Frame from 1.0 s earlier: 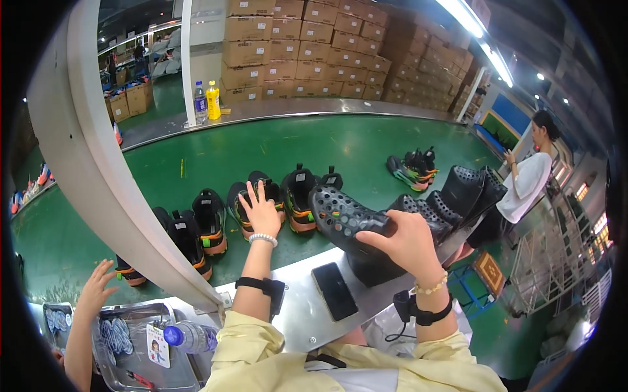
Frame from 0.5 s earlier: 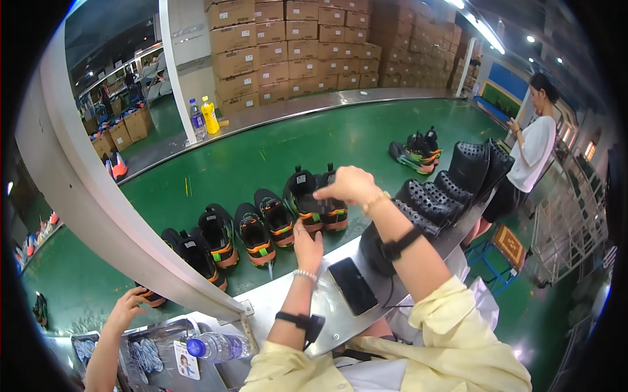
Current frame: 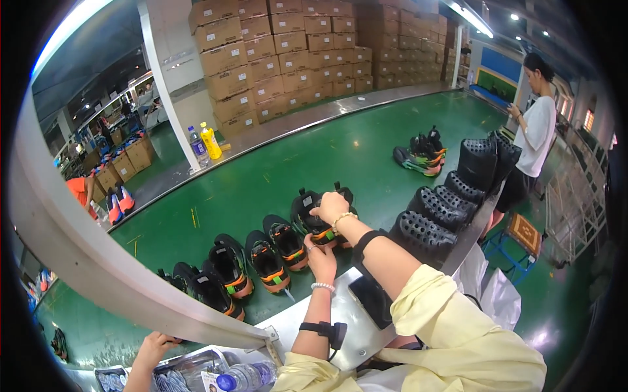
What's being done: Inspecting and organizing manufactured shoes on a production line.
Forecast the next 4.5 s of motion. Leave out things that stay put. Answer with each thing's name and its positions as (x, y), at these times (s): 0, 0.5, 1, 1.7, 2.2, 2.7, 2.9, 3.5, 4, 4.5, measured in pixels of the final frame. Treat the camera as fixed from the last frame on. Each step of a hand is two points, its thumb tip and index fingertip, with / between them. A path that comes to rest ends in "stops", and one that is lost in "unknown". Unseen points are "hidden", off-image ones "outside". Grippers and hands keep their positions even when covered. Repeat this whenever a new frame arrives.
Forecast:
black perforated shoe insert: (438, 207) (438, 207) (438, 207) (435, 206) (433, 210) (441, 207) (451, 190) (319, 229) hidden hidden
left hand: (326, 247)/(309, 235) (323, 248)/(311, 234) (312, 247)/(305, 238) (310, 237)/(296, 227) (303, 245)/(290, 234) (306, 241)/(288, 236) (304, 241)/(284, 234) (334, 258)/(320, 243) (330, 261)/(319, 247) (327, 256)/(319, 249)
right hand: (311, 214)/(324, 207) (304, 224)/(312, 220) (290, 231)/(296, 230) (447, 219)/(453, 199) (445, 231)/(457, 206) (452, 227)/(465, 204) (460, 224)/(473, 194) (317, 232)/(324, 221) (316, 237)/(318, 230) (310, 228)/(310, 229)

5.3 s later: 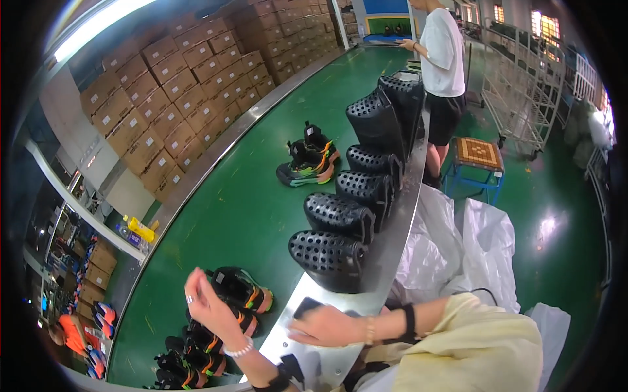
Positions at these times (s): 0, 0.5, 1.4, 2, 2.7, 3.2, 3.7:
black perforated shoe insert: (325, 252) (325, 252) (325, 252) (325, 252) (325, 252) (321, 249) (248, 280)
pair of black, green and orange sneakers: (309, 160) (309, 159) (265, 227) (237, 291) (237, 291) (249, 273) (247, 280)
left hand: (204, 279)/(203, 271) (307, 163)/(304, 153) (287, 234)/(280, 234) unknown
right hand: (292, 338)/(298, 329) (365, 299)/(367, 300) (361, 295)/(365, 295) (365, 271)/(365, 283) (385, 255)/(379, 264) (339, 270)/(363, 241) (245, 287)/(262, 274)

